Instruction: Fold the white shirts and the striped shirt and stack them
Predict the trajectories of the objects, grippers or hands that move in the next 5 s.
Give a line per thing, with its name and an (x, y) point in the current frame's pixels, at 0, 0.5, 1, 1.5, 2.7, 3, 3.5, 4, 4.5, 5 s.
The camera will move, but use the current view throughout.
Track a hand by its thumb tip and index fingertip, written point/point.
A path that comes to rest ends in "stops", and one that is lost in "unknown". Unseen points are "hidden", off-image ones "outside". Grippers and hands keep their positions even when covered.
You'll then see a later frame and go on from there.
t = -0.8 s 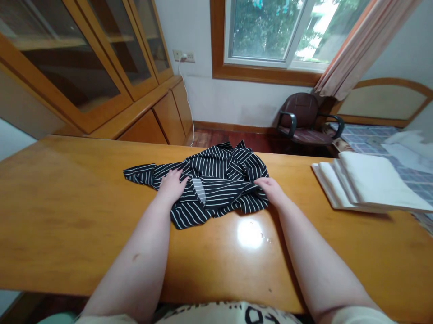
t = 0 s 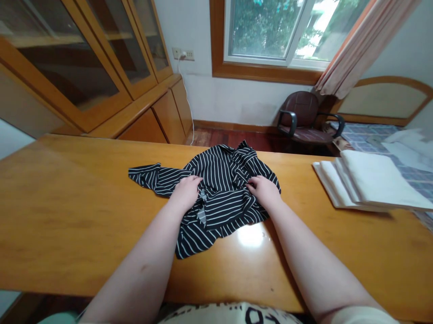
black and white striped shirt: (218, 191) (224, 188) (223, 188) (223, 185) (220, 177) (219, 177) (223, 184) (222, 186) (224, 194) (225, 194)
left hand: (200, 187)/(204, 178) (197, 181)/(194, 171) (180, 179)/(178, 179) (183, 171)/(187, 166) (198, 176)/(197, 171) (210, 194)/(206, 175) (214, 219)/(221, 212) (200, 197)/(202, 198) (203, 203)/(214, 200) (206, 194)/(208, 180)
right hand: (247, 185)/(246, 184) (319, 171)/(315, 171) (254, 181)/(258, 169) (259, 177)/(264, 167) (244, 192)/(245, 175) (251, 185)/(245, 184) (267, 175)/(264, 179) (276, 168)/(276, 182) (272, 169)/(274, 182) (268, 171)/(273, 182)

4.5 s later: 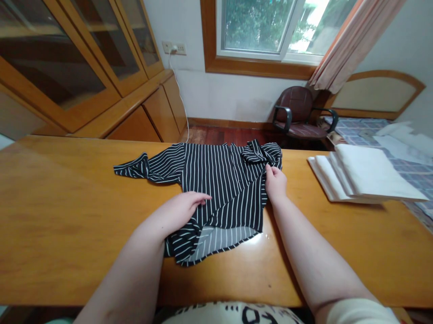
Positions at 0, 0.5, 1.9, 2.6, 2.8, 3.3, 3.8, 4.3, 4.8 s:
black and white striped shirt: (220, 193) (221, 192) (228, 195) (232, 205) (235, 215) stops
left hand: (198, 202)/(210, 199) (202, 193)/(203, 178) (197, 188)/(195, 176) (187, 202)/(185, 198) (187, 203)/(185, 197) (193, 210)/(196, 188) (194, 233)/(203, 206) (170, 250)/(186, 221) (174, 242)/(188, 210)
right hand: (268, 165)/(271, 178) (264, 167)/(269, 178) (285, 203)/(287, 194) (286, 239)/(295, 251) (293, 246)/(307, 256) (270, 215)/(271, 194) (275, 219)/(275, 198) (278, 222)/(275, 200) (288, 223)/(287, 202)

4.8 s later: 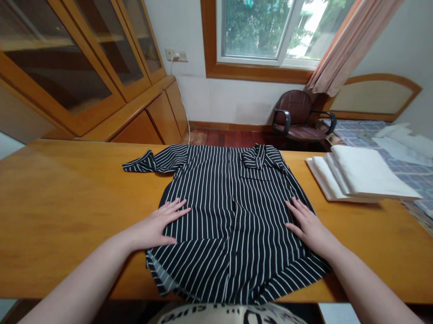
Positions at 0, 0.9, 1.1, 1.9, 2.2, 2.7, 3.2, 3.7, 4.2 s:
black and white striped shirt: (234, 214) (231, 218) (231, 220) (231, 221) (232, 223) (231, 228) (229, 233) (229, 233) (229, 228)
left hand: (176, 240)/(189, 210) (190, 231)/(195, 209) (189, 231)/(194, 209) (213, 181)/(211, 166) (213, 184)/(209, 168) (213, 198)/(210, 181) (211, 214)/(208, 195) (215, 212)/(210, 201) (230, 187)/(224, 173)
right hand: (286, 222)/(285, 202) (314, 234)/(318, 242) (316, 243)/(324, 254) (248, 178)/(248, 169) (249, 183)/(248, 178) (250, 192)/(259, 179) (252, 207)/(262, 192) (256, 201)/(260, 200) (255, 185)/(266, 172)

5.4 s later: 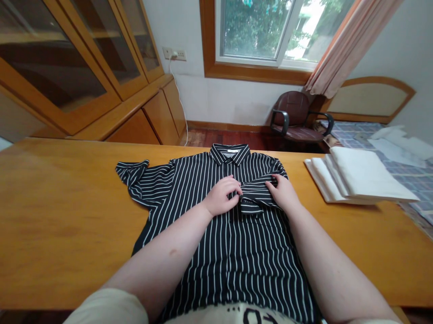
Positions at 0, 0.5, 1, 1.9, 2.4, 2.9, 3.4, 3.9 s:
left hand: (238, 196)/(243, 198) (245, 204)/(245, 205) (253, 208)/(258, 200) (236, 187)/(234, 181) (234, 192)/(235, 180) (234, 187)/(236, 177) (234, 190)/(233, 180) (225, 178)/(223, 168)
right hand: (267, 181)/(270, 175) (266, 183)/(266, 182) (269, 181)/(268, 179) (274, 180)/(282, 174) (284, 181)/(288, 180) (280, 165)/(282, 168) (286, 161)/(290, 167) (286, 154)/(287, 162)

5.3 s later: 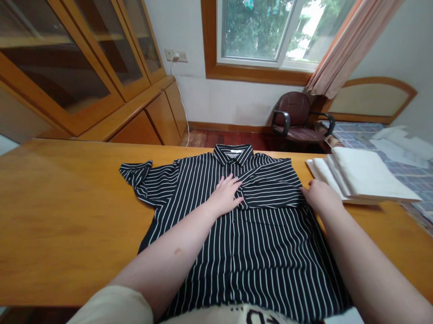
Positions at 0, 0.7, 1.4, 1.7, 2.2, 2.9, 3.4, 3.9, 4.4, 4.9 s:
right hand: (298, 186)/(306, 185) (275, 168)/(283, 161) (266, 191)/(269, 177) (285, 192)/(291, 178) (251, 178)/(251, 169) (236, 187)/(239, 175) (239, 185)/(233, 184) (234, 186)/(234, 180) (240, 184)/(244, 179) (237, 187)/(235, 183)

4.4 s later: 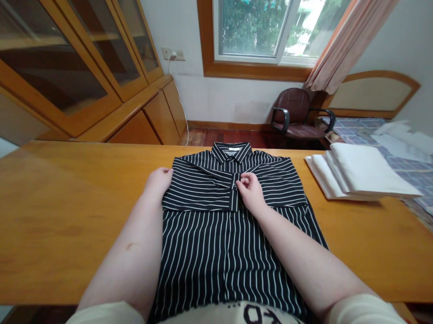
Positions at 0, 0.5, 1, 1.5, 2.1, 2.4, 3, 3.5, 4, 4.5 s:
left hand: (172, 170)/(172, 172) (174, 174)/(172, 177) (194, 174)/(191, 164) (192, 172)/(183, 163) (193, 171)/(182, 162) unknown
right hand: (237, 182)/(241, 177) (234, 185)/(232, 182) (231, 188)/(231, 176) (223, 197)/(227, 178) (223, 196)/(226, 179) (223, 192)/(226, 175) (284, 167)/(293, 162) (284, 159)/(286, 160) (301, 150)/(302, 150) (328, 177)/(329, 177)

